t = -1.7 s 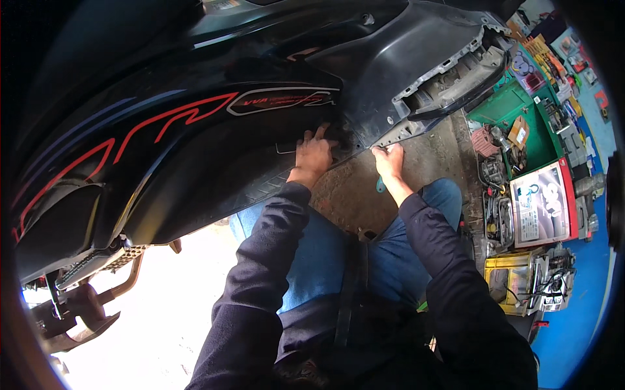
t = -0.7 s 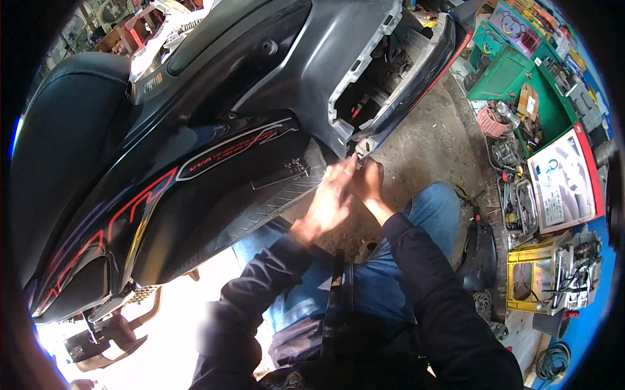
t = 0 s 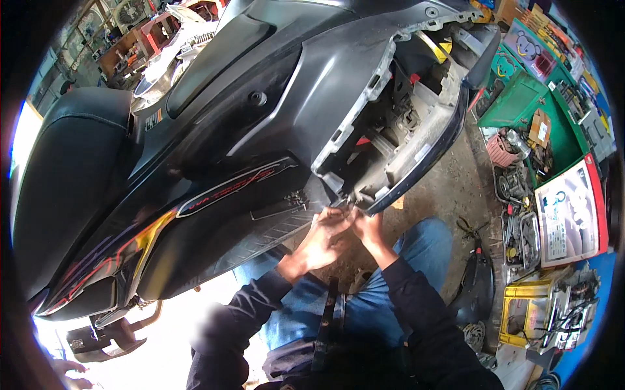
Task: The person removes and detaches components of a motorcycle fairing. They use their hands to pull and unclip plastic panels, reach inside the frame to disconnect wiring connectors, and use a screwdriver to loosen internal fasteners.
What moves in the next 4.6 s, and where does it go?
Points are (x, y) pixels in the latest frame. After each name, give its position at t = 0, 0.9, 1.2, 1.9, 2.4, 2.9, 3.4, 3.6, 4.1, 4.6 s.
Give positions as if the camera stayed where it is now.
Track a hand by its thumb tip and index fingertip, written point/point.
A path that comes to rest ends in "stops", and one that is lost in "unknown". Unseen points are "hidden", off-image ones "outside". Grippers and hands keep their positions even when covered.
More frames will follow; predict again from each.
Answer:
black side fairing panel with red stripe: (430, 146) (447, 151) (442, 157) (418, 132) (410, 118) (396, 114) (411, 118) (407, 125) (408, 126) (405, 135)
green-handled screwdriver: hidden hidden hidden hidden (371, 197) (370, 194) (377, 198) (375, 201) (379, 197) (400, 170)
left hand: (343, 245)/(356, 215) (339, 238)/(352, 217) (342, 239)/(346, 215) (359, 208)/(353, 200) (362, 203)/(354, 187) (355, 200)/(345, 192) (355, 204)/(344, 196) (356, 206)/(348, 194) (358, 212)/(357, 196) (347, 223)/(351, 209)
right hand: (349, 205)/(350, 198) (342, 220)/(352, 208) (342, 221)/(348, 212) (356, 181)/(359, 171) (360, 159)/(356, 159) (359, 154)/(353, 155) (361, 161)/(357, 159) (359, 162)/(357, 162) (364, 161)/(358, 161) (420, 123)/(406, 119)

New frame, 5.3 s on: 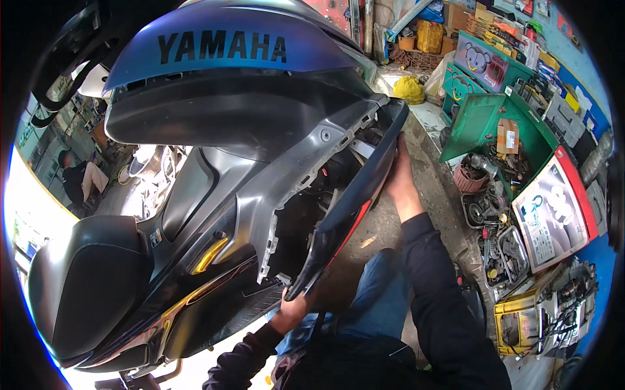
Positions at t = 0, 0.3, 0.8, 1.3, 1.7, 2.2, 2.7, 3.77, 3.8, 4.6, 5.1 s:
black side fairing panel with red stripe: (352, 205) (338, 204) (331, 198) (343, 198) (349, 198) (360, 174) (373, 156) (374, 153) (376, 153) (354, 162) (334, 172)
green-handled screwdriver: (370, 206) (378, 188) (387, 173) (387, 175) (392, 167) (397, 158) (398, 150) (402, 130) (401, 132) (379, 146) (373, 145)
left hand: (316, 286)/(315, 278) (304, 307)/(310, 291) (272, 270)/(264, 262) (330, 225)/(324, 191) (357, 187)/(342, 165) (363, 196)/(359, 162) (368, 180)/(356, 178) (366, 191)/(350, 178) (366, 191)/(351, 178) (326, 158)/(310, 154) (387, 156)/(375, 149)
right hand: (403, 135)/(378, 139) (401, 124)/(381, 137) (391, 108)/(381, 129) (395, 112)/(373, 118) (386, 95)/(375, 105) (379, 108)/(374, 115) (372, 119)/(370, 124) (374, 117)/(367, 122) (373, 118)/(365, 123) (360, 122)/(348, 122) (356, 120)/(349, 122)

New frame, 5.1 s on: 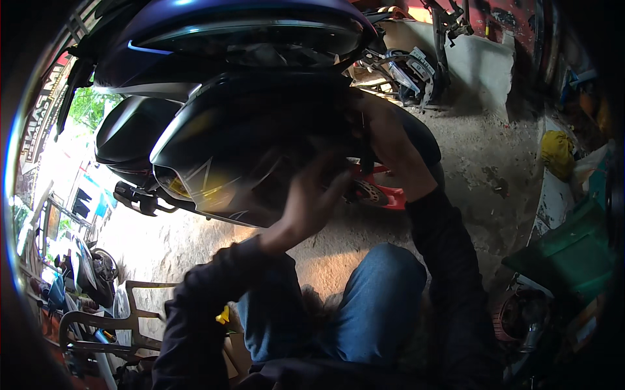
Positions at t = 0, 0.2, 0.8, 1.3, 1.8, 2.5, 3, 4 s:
black side fairing panel with red stripe: (249, 146) (242, 142) (242, 142) (242, 138) (243, 139) (244, 133) (243, 130) (251, 136)
green-handled screwdriver: (365, 151) (372, 154) hidden hidden hidden hidden hidden (395, 149)
left hand: (347, 174)/(345, 154) (332, 119)/(335, 100) (331, 120)/(337, 99) (340, 121)/(342, 107) (335, 121)/(339, 102) (321, 105)/(332, 95) (323, 107)/(337, 100) (346, 96)/(357, 93)
right hand: (353, 104)/(341, 103) (355, 104)/(343, 93) (356, 109)/(351, 95) (357, 111)/(353, 101) (354, 111)/(349, 100) (345, 103)/(339, 92) (338, 97)/(331, 93) (377, 94)/(370, 96)

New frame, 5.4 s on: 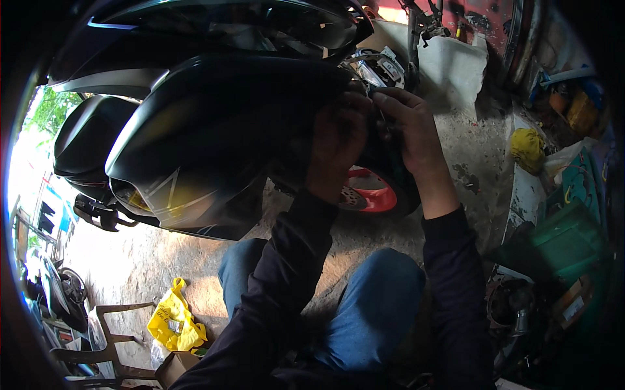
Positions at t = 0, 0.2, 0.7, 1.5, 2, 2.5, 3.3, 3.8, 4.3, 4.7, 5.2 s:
black side fairing panel with red stripe: (215, 141) (216, 140) (215, 139) (207, 142) (223, 151) (243, 142) (267, 142) (214, 152) (229, 162) (218, 165) (246, 183)
green-handled screwdriver: (389, 144) (391, 143) (390, 143) (383, 146) (329, 236) (279, 257) (305, 226) (335, 187) (381, 196) hidden hidden
left hand: (331, 95)/(345, 83) (326, 99)/(338, 86) (325, 91)/(336, 82) (315, 100)/(326, 92) (282, 192)/(283, 177) (222, 247)/(223, 240) (220, 240)/(227, 243) (237, 211)/(239, 183) (189, 205)/(254, 165) (172, 210)/(126, 185) (176, 204)/(155, 174)
right hand: (380, 97)/(372, 95) (380, 95)/(373, 93) (378, 94)/(370, 94) (369, 97)/(360, 95) (288, 179)/(281, 173) (231, 253)/(230, 254) (249, 241)/(246, 239) (345, 110)/(353, 119) (369, 100)/(354, 107) (354, 126)/(344, 108) (406, 151)/(390, 129)

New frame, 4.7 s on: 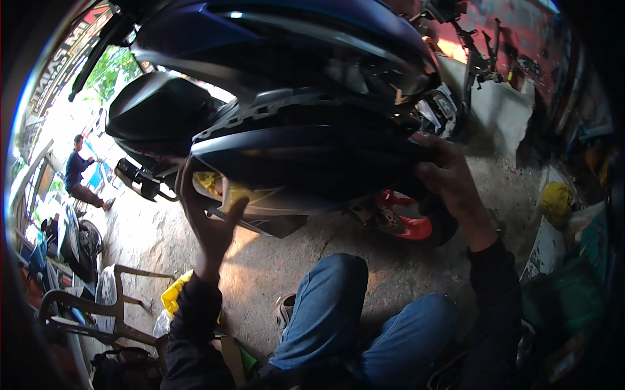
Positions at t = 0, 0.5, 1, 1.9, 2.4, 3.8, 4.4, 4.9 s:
black side fairing panel with red stripe: (303, 171) (322, 191) (293, 193) (304, 159) (282, 155) (185, 146) (171, 140) (161, 148)
left hand: (244, 197)/(205, 165) (253, 194)/(239, 163) (230, 210)/(223, 189) (201, 168)/(194, 155) (263, 239)/(256, 228) (269, 235)/(260, 235) (292, 235)/(289, 231) (289, 237)/(282, 232)
right hand: (418, 165)/(411, 147) (452, 191)/(443, 171) (447, 182)/(447, 174) (338, 218)/(330, 207) (292, 223)/(286, 215) (304, 231)/(300, 219) (303, 226)/(301, 211) (286, 229)/(291, 219)

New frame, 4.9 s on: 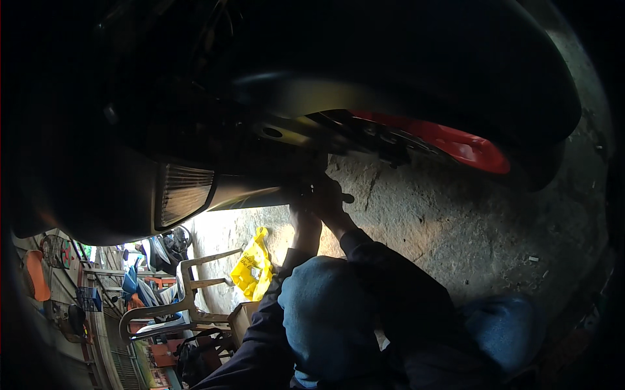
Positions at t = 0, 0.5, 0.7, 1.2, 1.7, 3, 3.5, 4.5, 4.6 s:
black side fairing panel with red stripe: (127, 180) (152, 164) (169, 155) (159, 157) (136, 178) (145, 175) (159, 170) (139, 177) (141, 182)
green-handled screwdriver: (345, 198) (344, 196) (349, 193) hidden hidden hidden (352, 170) hidden hidden
left hand: (315, 193)/(306, 188) (288, 174)/(273, 178) (292, 171)/(277, 174) (290, 172)/(275, 174) (288, 174)/(271, 176) (293, 175)/(278, 175) stops
right hand: (299, 188)/(305, 172) (294, 184)/(300, 170) (296, 181)/(303, 170) (316, 182)/(318, 172) (338, 171)/(328, 162) (294, 163)/(293, 154) (306, 167)/(306, 159) (300, 166)/(296, 165) (302, 177)/(306, 172)

